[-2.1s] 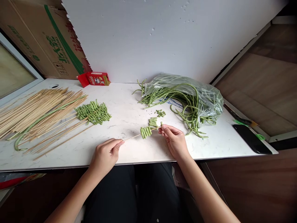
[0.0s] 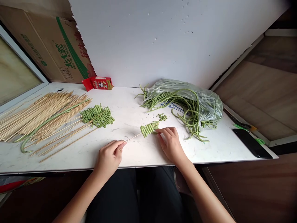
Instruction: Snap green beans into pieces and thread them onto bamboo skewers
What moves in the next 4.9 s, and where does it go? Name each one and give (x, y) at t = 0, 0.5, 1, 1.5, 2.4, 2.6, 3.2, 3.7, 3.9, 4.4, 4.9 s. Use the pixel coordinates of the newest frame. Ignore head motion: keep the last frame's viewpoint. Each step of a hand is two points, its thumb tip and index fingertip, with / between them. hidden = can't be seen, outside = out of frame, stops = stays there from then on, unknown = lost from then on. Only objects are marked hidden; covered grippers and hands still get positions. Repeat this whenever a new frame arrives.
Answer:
green bean piece: (152, 128) (152, 130) (155, 132) (155, 133) stops
green bean piece: hidden (157, 131) (163, 127) (164, 127) (164, 127) (164, 127) (165, 127) (164, 128) stops
right hand: (160, 135)/(155, 132) (159, 135)/(156, 133) (166, 129)/(166, 126) (165, 130)/(164, 126) (164, 130)/(163, 126) (164, 131)/(163, 126) (166, 129)/(163, 127) (166, 130)/(163, 128) (166, 130)/(163, 130) (165, 131)/(163, 129) (164, 132)/(162, 130)

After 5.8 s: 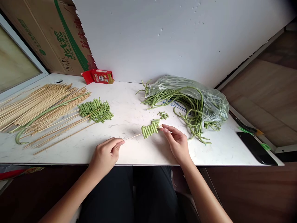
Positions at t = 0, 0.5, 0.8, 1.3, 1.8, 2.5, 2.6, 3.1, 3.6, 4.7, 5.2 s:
green bean piece: hidden hidden (158, 127) (170, 126) (166, 128) (165, 128) (165, 128) (165, 129) (164, 130) (162, 131) (161, 130)
right hand: (164, 129)/(162, 126) (155, 130)/(155, 129) (159, 129)/(157, 127) (171, 129)/(169, 125) (169, 128)/(165, 129) (167, 129)/(164, 130) (167, 129)/(164, 129) (166, 129)/(165, 129) (165, 130)/(164, 132) (164, 132)/(162, 133) (162, 131)/(160, 132)

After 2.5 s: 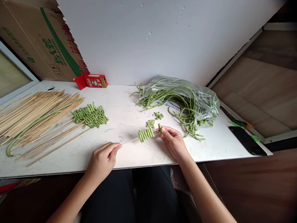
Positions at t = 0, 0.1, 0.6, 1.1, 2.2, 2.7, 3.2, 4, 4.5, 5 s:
bamboo skewer with green bean pieces: (140, 138) (140, 137) (140, 138) (139, 138) (140, 138) (140, 138) (140, 138) (134, 129) (135, 131) (135, 132)
green bean piece: (160, 129) (160, 128) (160, 129) (159, 130) (157, 131) (156, 130) (153, 133) (148, 122) stops
right hand: (162, 129)/(159, 130) (162, 129)/(159, 130) (161, 130)/(160, 130) (160, 131)/(159, 132) (158, 132)/(157, 134) (157, 132)/(155, 132) (154, 133)/(154, 134) (151, 127)/(152, 127) (155, 125)/(152, 124) (159, 125)/(159, 125)

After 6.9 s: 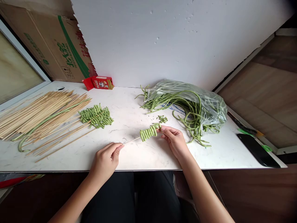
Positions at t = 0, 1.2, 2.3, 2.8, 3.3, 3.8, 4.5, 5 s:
green bean piece: (160, 128) (159, 130) (158, 130) (157, 131) (154, 125) (155, 126) (156, 129) (156, 128)

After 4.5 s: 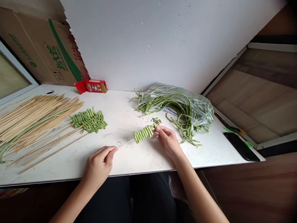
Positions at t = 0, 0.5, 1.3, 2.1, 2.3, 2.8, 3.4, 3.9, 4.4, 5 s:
bamboo skewer with green bean pieces: (135, 138) (136, 138) (135, 138) (135, 140) (135, 140) (135, 141) (131, 140) (77, 127) (53, 145) (54, 145)
green bean piece: (155, 128) (153, 129) (153, 130) (152, 133) (152, 133) (152, 134) (152, 133) (114, 112) (101, 125) (104, 124)
left hand: (114, 150)/(116, 151) (114, 150)/(117, 151) (114, 150)/(117, 151) (114, 150)/(116, 152) (113, 150)/(116, 152) (113, 150)/(116, 151) (113, 149)/(117, 152) (75, 137)/(78, 135) (55, 149)/(58, 149) (64, 146)/(66, 148)
right hand: (157, 128)/(154, 129) (156, 129)/(153, 131) (156, 129)/(153, 134) (154, 131)/(154, 136) (154, 132)/(153, 135) (153, 133)/(152, 135) (151, 133)/(151, 135) (153, 129)/(149, 133) (151, 130)/(147, 132) (150, 131)/(148, 134)

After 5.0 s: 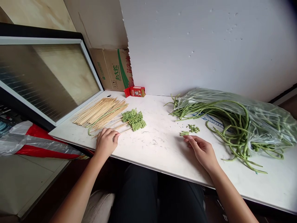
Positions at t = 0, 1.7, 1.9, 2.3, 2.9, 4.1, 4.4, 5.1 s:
bare bamboo skewer: hidden hidden (97, 108) (132, 117) (156, 135) (169, 140) stops
green bean piece: hidden hidden hidden hidden (185, 135) (192, 135) stops
right hand: (188, 137)/(184, 140) (191, 137)/(186, 139) (192, 137)/(188, 136) (188, 141)/(184, 136) (186, 138)/(184, 137) (195, 135)/(190, 134) stops

